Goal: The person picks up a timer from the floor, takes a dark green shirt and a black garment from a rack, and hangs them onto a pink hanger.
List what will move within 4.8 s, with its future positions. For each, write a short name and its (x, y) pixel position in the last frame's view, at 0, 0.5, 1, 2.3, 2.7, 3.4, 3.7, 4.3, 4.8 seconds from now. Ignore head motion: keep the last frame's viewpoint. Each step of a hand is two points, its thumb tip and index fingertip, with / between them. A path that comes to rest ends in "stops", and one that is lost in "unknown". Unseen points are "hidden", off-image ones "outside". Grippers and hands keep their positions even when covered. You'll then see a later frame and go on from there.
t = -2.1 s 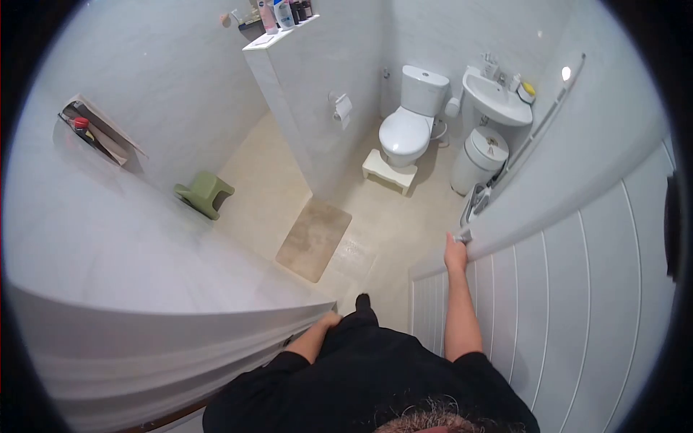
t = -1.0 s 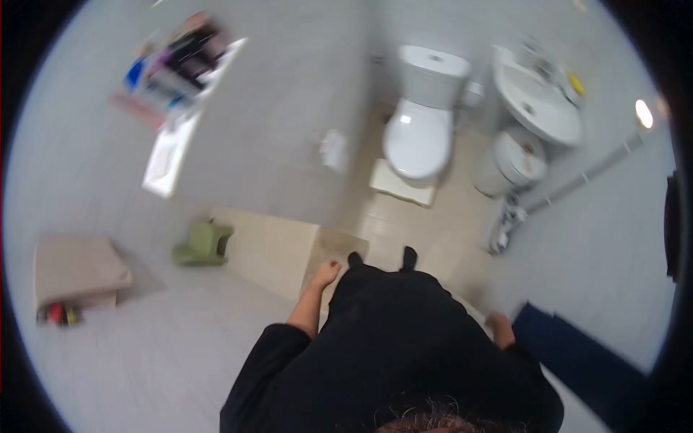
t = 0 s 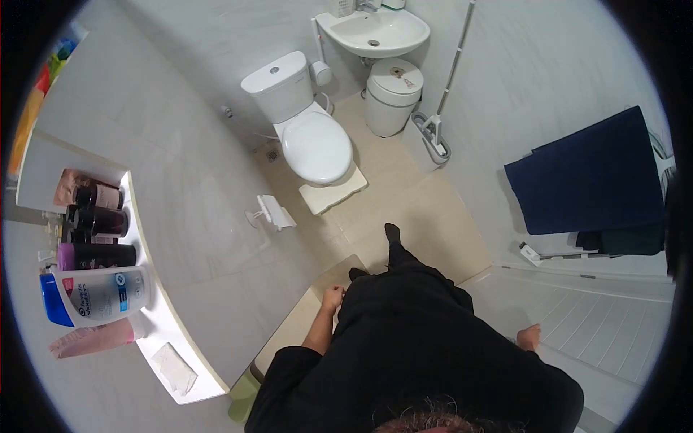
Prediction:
white panelled door: (574, 330) (578, 319) (567, 313) (616, 323) stops
white digital timer with blue buttons: hidden hidden (428, 283) (428, 283) (428, 283) (465, 281) (497, 266) (540, 237) (546, 240)
left hand: (342, 287)/(343, 288) (317, 284)/(314, 286) (352, 255)/(347, 255) (428, 247)/(424, 245) (439, 278)/(447, 272) (490, 276)/(489, 286) (527, 258)/(524, 269) (563, 221)/(567, 236) (565, 225)/(569, 241)
right hand: (524, 333)/(534, 327) (524, 350)/(535, 340) (520, 353)/(532, 342) (413, 308)/(422, 317) (418, 325)/(424, 332) (421, 306)/(423, 311) (438, 296)/(441, 297) (555, 248)/(578, 244) (551, 245)/(576, 243)

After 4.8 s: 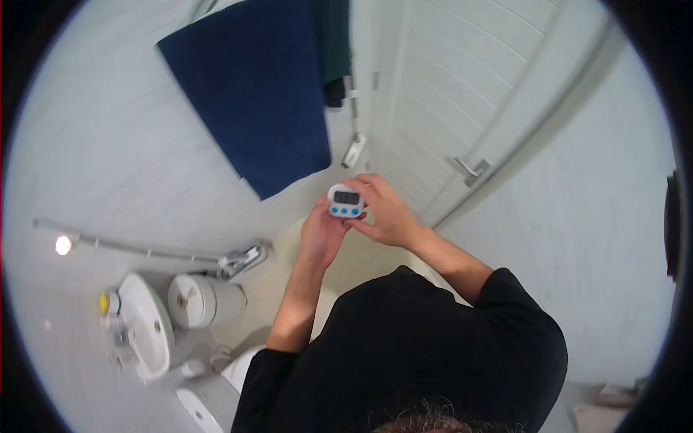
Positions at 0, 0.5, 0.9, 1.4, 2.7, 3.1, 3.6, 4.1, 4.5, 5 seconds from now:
white digital timer with blue buttons: (345, 201) (452, 168) (476, 168) (477, 171) (482, 170) (482, 170) (482, 170) hidden hidden hidden
small black garment with grey patch: hidden hidden hidden hidden hidden outside outside outside outside (353, 8)
left hand: (328, 199)/(347, 183) (359, 218)/(368, 207) (362, 214)/(368, 212) (390, 184)/(395, 187) (374, 177)/(378, 180) (341, 210)/(345, 212) (289, 266)/(295, 262) (291, 200)/(296, 197) (281, 159)/(286, 157) (317, 89)/(305, 77)
right hand: (354, 220)/(351, 182) (448, 177)/(459, 157) (475, 176)/(483, 160) (478, 178)/(487, 161) (425, 186)/(431, 187) (381, 169)/(379, 170) (375, 31)/(371, 30) outside unknown

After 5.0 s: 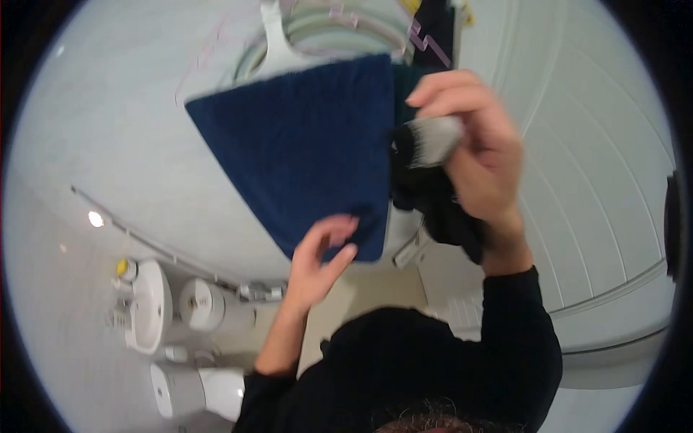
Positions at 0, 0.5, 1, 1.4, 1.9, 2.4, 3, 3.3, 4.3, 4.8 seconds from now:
small black garment with grey patch: (428, 179) (356, 230) (310, 280) (332, 247) (326, 265) (315, 271) (327, 275) (330, 264) (322, 255) (316, 291)
left hand: (353, 248)/(347, 221) (339, 216)/(334, 211) (307, 235)/(315, 239) (284, 261)/(285, 250) (319, 256)/(321, 238) (294, 273)/(282, 261) (288, 274)/(292, 270) (306, 277)/(302, 274) (276, 276)/(284, 269) (288, 260)/(311, 263)
right hand: (451, 121)/(440, 101) (360, 189)/(344, 184) (327, 243)/(323, 235) (345, 216)/(344, 208) (323, 276)/(315, 262) (337, 254)/(331, 247) (350, 228)/(345, 240) (359, 217)/(359, 230) (386, 210)/(377, 208) (339, 272)/(332, 269)

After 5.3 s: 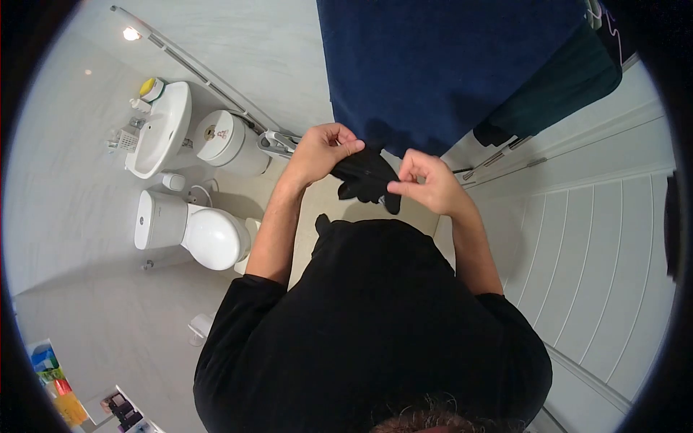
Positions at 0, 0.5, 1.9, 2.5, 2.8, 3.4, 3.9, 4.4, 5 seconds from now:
small black garment with grey patch: (366, 175) (369, 181) (413, 135) (410, 112) (473, 100) (427, 119) outside outside (406, 5)
dark green shirt: (558, 84) (558, 84) (558, 84) (558, 84) (558, 84) (558, 84) (558, 84) (622, 104) (651, 218)
left hand: (361, 142)/(352, 146) (379, 157)/(374, 159) (316, 99)/(311, 85) (244, 57)/(225, 66) (227, 73)/(188, 75) outside unknown
right hand: (394, 185)/(408, 180) (394, 164)/(389, 151) (521, 116)/(526, 117) (547, 137)/(573, 141) (585, 163)/(613, 175) (607, 92)/(620, 94) unknown

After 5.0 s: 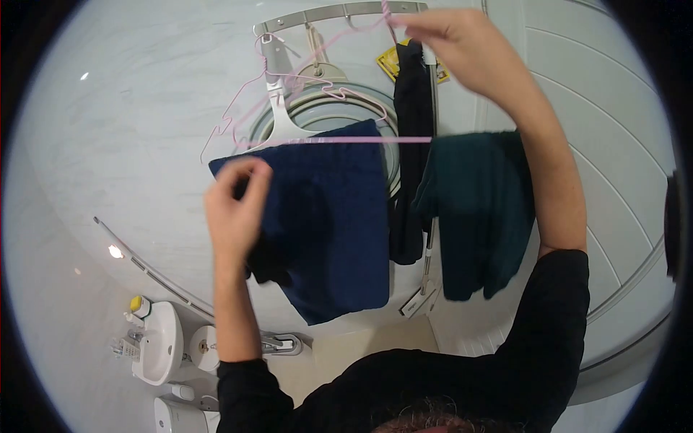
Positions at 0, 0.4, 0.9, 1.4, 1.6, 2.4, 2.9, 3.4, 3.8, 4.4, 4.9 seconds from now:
small black garment with grey patch: (276, 244) (355, 324) (347, 311) (309, 349) (294, 343) (257, 326) (277, 354) (275, 360) (270, 349) (262, 330) (276, 360)
dark green shirt: (476, 208) (395, 246) (395, 258) (350, 307) (293, 313) (298, 308) (318, 347) (312, 345) (317, 342) (316, 334) (309, 364)
pink wire hanger: (384, 87) (317, 140) (351, 172) (373, 233) (396, 237) (407, 193) (289, 84) (290, 102) (264, 121) (343, 290) (351, 294)
left hand: (262, 168)/(258, 165) (367, 238)/(356, 228) (362, 236)/(351, 239) (283, 293)/(277, 292) (140, 298)/(153, 289) (255, 272)/(254, 277) (292, 301)/(289, 307) (289, 306)/(287, 312) (280, 300)/(279, 304) (276, 301)/(276, 302) (284, 324)/(283, 327)
right hand: (411, 29)/(398, 21) (330, 97)/(323, 88) (358, 156)/(346, 146) (391, 243)/(383, 231) (417, 247)/(413, 241) (437, 159)/(428, 169) (277, 34)/(289, 42) (273, 70)/(290, 76) (269, 92)/(273, 80) (351, 280)/(351, 263) (352, 266)/(356, 255)

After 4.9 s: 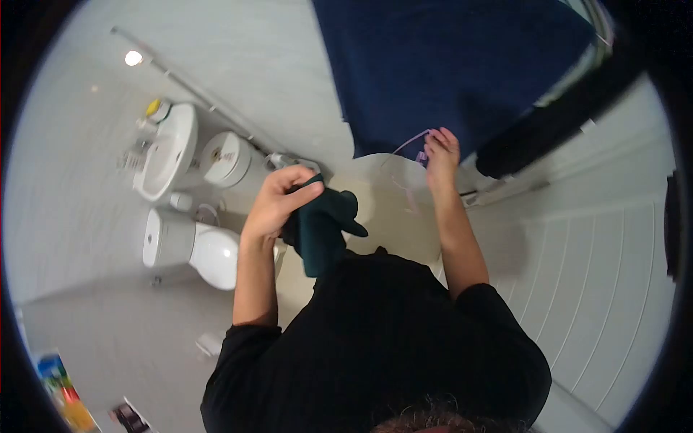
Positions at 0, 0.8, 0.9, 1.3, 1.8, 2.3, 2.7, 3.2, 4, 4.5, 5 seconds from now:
small black garment with grey patch: (290, 233) (276, 253) (265, 267) (226, 362) (221, 355) (202, 326) (214, 350) (203, 334) (258, 307) (490, 32) (413, 42)
dark green shirt: (325, 227) (309, 243) (312, 216) (273, 218) (195, 301) (237, 342) (248, 314) (238, 343) (474, 329) (646, 183) (617, 179)
pink wire hanger: (412, 168) (361, 210) (350, 219) (314, 249) (199, 310) (183, 319) (189, 320) (195, 299) (436, 195) hidden hidden
left hand: (320, 185)/(318, 188) (292, 203)/(290, 197) (253, 216)/(241, 211) (197, 329)/(197, 330) (180, 317)/(184, 312) (188, 314)/(199, 292) (173, 303)/(189, 306) (180, 295)/(191, 295) (361, 201)/(306, 180) unknown
right hand: (428, 137)/(440, 127) (320, 219)/(312, 200) (320, 210)/(313, 197) (277, 221)/(269, 213) (186, 283)/(209, 276) (176, 317)/(213, 319) (221, 252)/(205, 262) (260, 353)/(241, 380) (557, 244)/(555, 232) unknown

